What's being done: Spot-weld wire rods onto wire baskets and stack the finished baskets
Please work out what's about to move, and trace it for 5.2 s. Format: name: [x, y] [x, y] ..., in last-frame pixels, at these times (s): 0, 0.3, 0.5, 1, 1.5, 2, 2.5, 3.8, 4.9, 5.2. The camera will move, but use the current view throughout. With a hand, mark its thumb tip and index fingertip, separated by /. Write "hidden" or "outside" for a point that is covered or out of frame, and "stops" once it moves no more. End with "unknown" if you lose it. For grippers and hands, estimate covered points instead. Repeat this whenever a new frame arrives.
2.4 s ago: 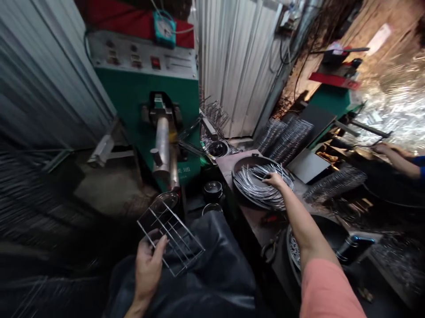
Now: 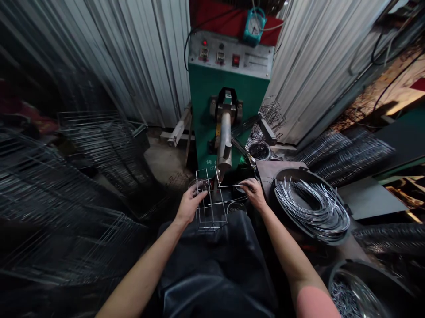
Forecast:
rectangular wire basket: [210, 201] [211, 200] [211, 199] [209, 198] [209, 199] [208, 199] [208, 199] [209, 194] [209, 191] [209, 190]
curved wire rods: [238, 190] [239, 190] [239, 187] [238, 186] [239, 186] [239, 185] [240, 187] [246, 195] [234, 182] [234, 181]
left hand: [208, 191]/[204, 182] [208, 191]/[205, 182] [209, 189]/[206, 181] [209, 188]/[206, 180] [209, 187]/[206, 180] [209, 186]/[206, 179] [209, 188]/[207, 180] [209, 185]/[205, 176] [208, 183]/[203, 175] [208, 181]/[203, 174]
right hand: [240, 184]/[238, 185] [240, 184]/[238, 185] [240, 182]/[239, 183] [239, 181]/[238, 182] [240, 181]/[238, 182] [240, 180]/[239, 182] [240, 182]/[239, 183] [251, 195]/[249, 195] [232, 182]/[232, 184] [232, 180]/[232, 181]

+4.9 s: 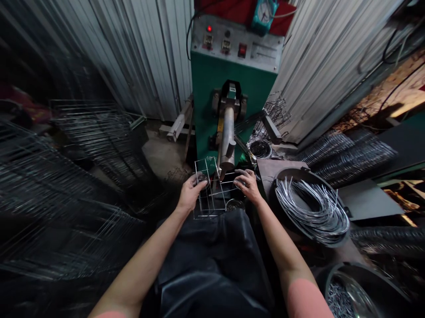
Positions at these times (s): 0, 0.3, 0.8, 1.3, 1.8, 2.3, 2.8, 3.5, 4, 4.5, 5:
rectangular wire basket: [209, 189] [209, 188] [209, 189] [197, 209] [189, 237] [185, 270] [206, 251] [200, 220] [211, 205] [212, 198] [212, 196]
curved wire rods: [235, 181] [235, 180] [234, 179] [239, 200] [230, 196] [224, 163] [247, 197] [235, 194] [235, 194] [234, 191] [234, 190]
left hand: [208, 181]/[203, 173] [208, 179]/[204, 172] [209, 178]/[204, 172] [194, 203]/[193, 190] [166, 217]/[173, 209] [176, 240]/[185, 233] [185, 240]/[199, 245] [210, 222]/[197, 207] [210, 202]/[200, 188] [210, 193]/[204, 177] [210, 191]/[204, 176]
right hand: [233, 181]/[233, 182] [233, 178]/[233, 180] [233, 178]/[233, 179] [226, 202]/[228, 201] [240, 206]/[242, 188] [237, 273]/[232, 258] [243, 273]/[235, 268] [224, 220]/[219, 219] [237, 187]/[237, 180] [230, 183]/[225, 183] [228, 182]/[223, 182]

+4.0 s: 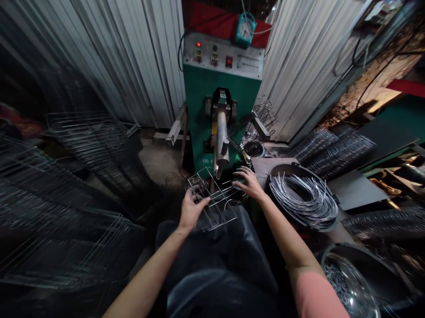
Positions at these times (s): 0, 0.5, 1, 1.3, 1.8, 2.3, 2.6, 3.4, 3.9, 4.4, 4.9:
rectangular wire basket: [211, 201] [211, 194] [211, 193] [211, 191] [211, 192] [212, 195] [211, 194] [208, 186] stops
curved wire rods: [232, 188] [231, 186] [231, 185] [231, 184] [232, 184] [233, 188] [232, 187] [229, 179] stops
left hand: [210, 197]/[200, 186] [209, 189]/[202, 176] [209, 187]/[202, 175] [210, 185]/[204, 174] [210, 184]/[205, 174] [210, 184]/[203, 173] [210, 184]/[205, 174] [208, 180]/[200, 170] stops
right hand: [233, 182]/[233, 176] [227, 180]/[223, 180] [225, 179]/[220, 179] [225, 178]/[221, 178] [226, 177]/[222, 177] [232, 181]/[236, 184] [230, 181]/[235, 184] [225, 178]/[229, 179] stops

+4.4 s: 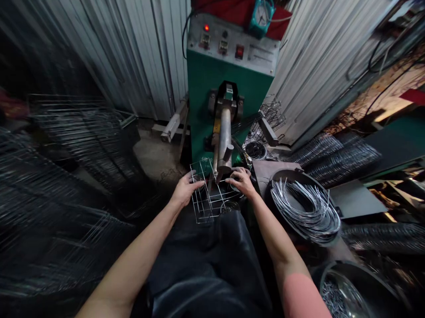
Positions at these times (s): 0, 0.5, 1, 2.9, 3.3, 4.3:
rectangular wire basket: [207, 192] [206, 191] [185, 243] [203, 316] [202, 313] [199, 306]
curved wire rods: [228, 183] [228, 185] [248, 193] [224, 198] [217, 192] [214, 189]
left hand: [206, 182]/[198, 170] [206, 185]/[199, 172] [149, 230]/[157, 206] [215, 204]/[216, 197] [207, 196]/[213, 192] [208, 193]/[211, 191]
right hand: [224, 178]/[229, 180] [224, 181]/[228, 183] [268, 219]/[265, 199] [230, 205]/[223, 196] [228, 198]/[222, 190] [222, 195]/[216, 188]

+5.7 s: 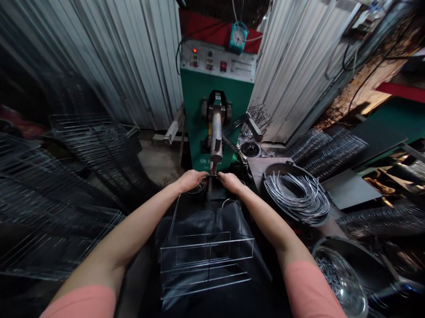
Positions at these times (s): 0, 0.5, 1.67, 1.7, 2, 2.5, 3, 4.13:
rectangular wire basket: [207, 263] [211, 264] [211, 265] [211, 264] [212, 263] [208, 258] [203, 258] [170, 258]
left hand: [205, 177]/[209, 176] [207, 177]/[209, 179] [206, 177]/[209, 179] [206, 177]/[209, 179] [206, 176]/[209, 178] [200, 177]/[202, 174] [164, 271]/[173, 274] [157, 272]/[151, 276]
right hand: [218, 179]/[217, 178] [218, 178]/[218, 179] [223, 177]/[222, 182] [225, 177]/[223, 183] [226, 179]/[226, 184] [229, 180]/[227, 188] [233, 187]/[233, 194] [292, 224]/[291, 223]

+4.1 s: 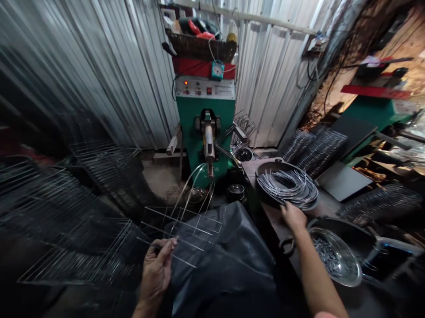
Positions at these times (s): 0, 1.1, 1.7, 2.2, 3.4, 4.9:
rectangular wire basket: [181, 235] [199, 221] [200, 218] [203, 214] [200, 199] [196, 199]
curved wire rods: [201, 170] [212, 178] [214, 180] [214, 179] [212, 175] [207, 178]
small metal wire piece: hidden hidden [221, 188] [217, 181] [214, 177] hidden
left hand: [171, 243]/[166, 249] [201, 232]/[192, 236] [200, 224]/[190, 223] [199, 216]/[192, 216] [197, 202]/[191, 205] [197, 199]/[190, 202]

